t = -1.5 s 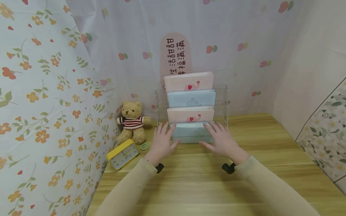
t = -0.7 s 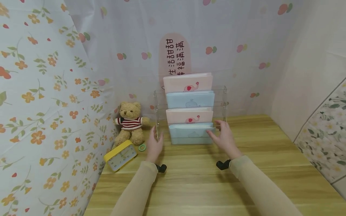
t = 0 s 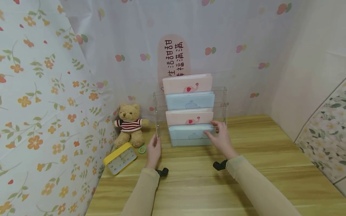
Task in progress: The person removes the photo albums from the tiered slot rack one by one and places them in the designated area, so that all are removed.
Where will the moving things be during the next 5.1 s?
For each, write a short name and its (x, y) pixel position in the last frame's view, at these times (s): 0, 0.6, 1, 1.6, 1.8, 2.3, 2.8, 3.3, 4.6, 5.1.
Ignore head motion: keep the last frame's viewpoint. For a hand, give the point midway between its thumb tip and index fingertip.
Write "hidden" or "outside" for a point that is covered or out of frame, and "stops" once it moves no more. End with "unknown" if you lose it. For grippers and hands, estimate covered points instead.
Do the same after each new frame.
blue whale photo album: (191, 135) (190, 135) (190, 135) (188, 132) (190, 140) (194, 149) (194, 155) (195, 169) (197, 182) (197, 182)
right hand: (210, 127) (204, 129) (204, 129) (205, 126) (205, 132) (208, 141) (207, 145) (205, 155) (206, 168) (206, 167)

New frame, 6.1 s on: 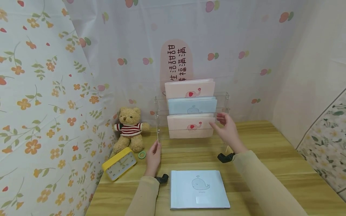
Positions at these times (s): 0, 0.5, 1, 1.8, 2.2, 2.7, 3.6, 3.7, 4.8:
pink elephant photo album: (191, 126) (191, 126) (190, 126) (188, 122) (188, 123) (190, 147) (194, 157) (194, 158) (194, 164)
right hand: (215, 119) (209, 116) (200, 117) (201, 115) (203, 116) (201, 135) (202, 146) (202, 147) (203, 155)

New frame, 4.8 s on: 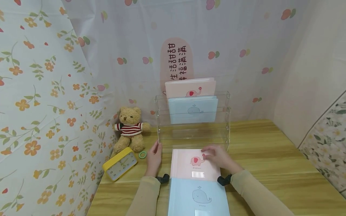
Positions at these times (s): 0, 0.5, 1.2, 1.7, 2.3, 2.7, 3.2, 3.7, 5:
blue whale photo album: (193, 110) (193, 110) (193, 110) (193, 110) (193, 110) (191, 110) (190, 111) (192, 101) (263, 125)
right hand: (204, 155) (204, 156) (207, 137) (215, 103) (210, 98) (202, 100) (202, 102) (212, 94) (290, 131)

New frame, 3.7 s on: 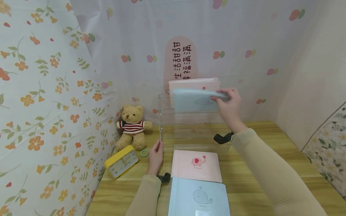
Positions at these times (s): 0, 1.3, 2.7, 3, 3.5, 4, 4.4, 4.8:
blue whale photo album: (198, 101) (268, 127) (251, 134) (250, 134) (248, 136) (246, 139) stops
right hand: (216, 94) (295, 134) (265, 131) (264, 131) (264, 134) (265, 139) (265, 142) (262, 146)

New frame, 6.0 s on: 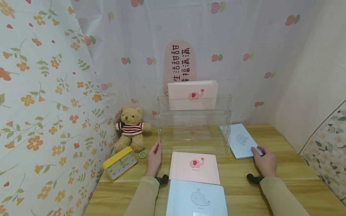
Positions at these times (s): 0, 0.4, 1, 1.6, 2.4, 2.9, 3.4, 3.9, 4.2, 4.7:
pink elephant photo album: (192, 95) (192, 95) (192, 95) (192, 95) (192, 96) (191, 97) (194, 83) (209, 105) (220, 124) (234, 151)
right hand: (259, 148) (260, 139) (232, 93) (214, 83) (205, 84) (204, 86) (212, 74) (229, 96) (238, 115) (248, 142)

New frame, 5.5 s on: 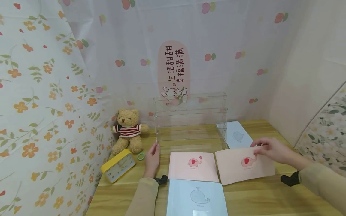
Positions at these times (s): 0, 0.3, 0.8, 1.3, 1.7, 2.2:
pink elephant photo album: (245, 165) (247, 166) (253, 178) (255, 182) stops
right hand: (255, 151) (257, 154) (259, 163) (260, 169) stops

